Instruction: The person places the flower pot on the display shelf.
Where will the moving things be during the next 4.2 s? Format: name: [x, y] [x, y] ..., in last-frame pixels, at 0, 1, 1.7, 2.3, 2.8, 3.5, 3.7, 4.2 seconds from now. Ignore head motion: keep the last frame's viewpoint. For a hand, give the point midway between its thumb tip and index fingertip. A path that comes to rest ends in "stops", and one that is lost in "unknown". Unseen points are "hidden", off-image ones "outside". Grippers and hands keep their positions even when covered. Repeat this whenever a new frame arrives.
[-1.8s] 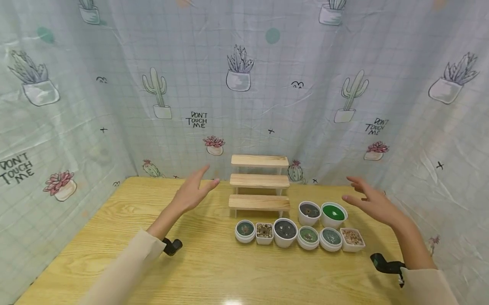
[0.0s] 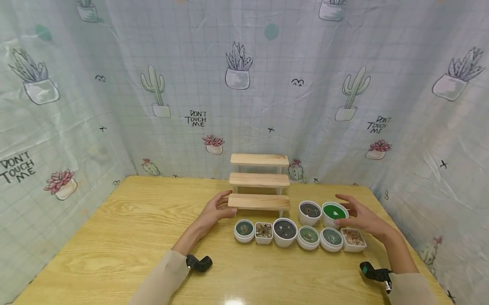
round white pot with bright green filling: [335, 214] [335, 214] [338, 211] [338, 206] [336, 205] [334, 203] [333, 202] [327, 202]
right hand: [335, 208] [330, 211] [333, 206] [335, 200] [333, 199] [331, 198] [330, 197] [325, 197]

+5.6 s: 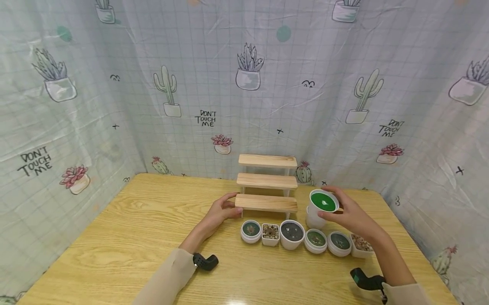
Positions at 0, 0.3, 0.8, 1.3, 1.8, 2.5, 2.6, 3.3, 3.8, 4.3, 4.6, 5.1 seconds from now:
round white pot with bright green filling: [323, 205] [321, 204] [314, 198] [301, 190] [292, 184] [275, 167] [271, 162] [259, 153] [258, 150] [255, 151] stops
right hand: [319, 200] [318, 199] [311, 193] [297, 187] [287, 179] [270, 162] [267, 158] [256, 149] [254, 146] stops

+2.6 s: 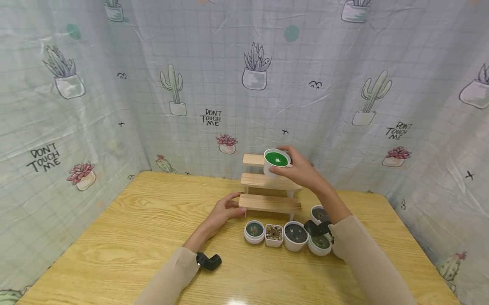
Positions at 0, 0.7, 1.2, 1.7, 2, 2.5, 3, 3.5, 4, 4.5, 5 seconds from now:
round white pot with bright green filling: [277, 163] [265, 153] [263, 150] [260, 151] stops
right hand: [272, 159] [261, 149] [259, 146] [258, 146] [256, 147] [255, 147] [259, 148] [267, 152] [284, 157] [303, 167] [319, 185]

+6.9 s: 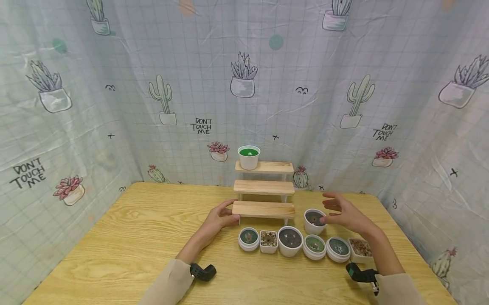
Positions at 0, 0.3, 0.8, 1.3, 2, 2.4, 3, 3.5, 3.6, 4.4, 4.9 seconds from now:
round white pot with dark gray filling: [315, 221] [315, 221] [315, 221] [315, 221] [316, 222] [315, 221] [314, 217] [314, 213] [314, 212] [314, 205] [315, 199]
right hand: [320, 206] [318, 208] [315, 213] [313, 216] [311, 222] [310, 221] [310, 215] [309, 212] [309, 211] [310, 202] [311, 197]

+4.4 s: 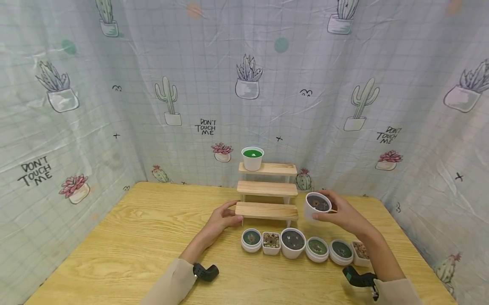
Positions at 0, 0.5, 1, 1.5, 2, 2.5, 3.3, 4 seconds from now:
round white pot with dark gray filling: [317, 207] [318, 201] [311, 192] [301, 179] [292, 166] [287, 160] [281, 159] [280, 159]
right hand: [313, 204] [314, 199] [307, 189] [297, 176] [289, 164] [284, 157] [279, 155] [278, 155]

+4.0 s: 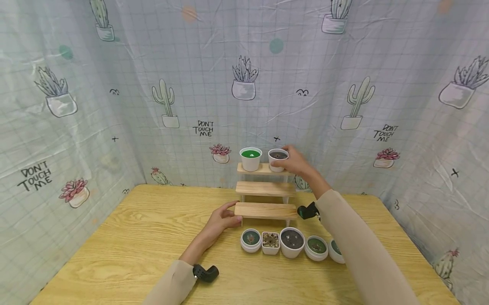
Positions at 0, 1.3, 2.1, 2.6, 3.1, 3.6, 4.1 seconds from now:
right hand: [276, 156] [286, 159] [322, 187] [345, 220] [353, 234] [357, 243] [361, 249]

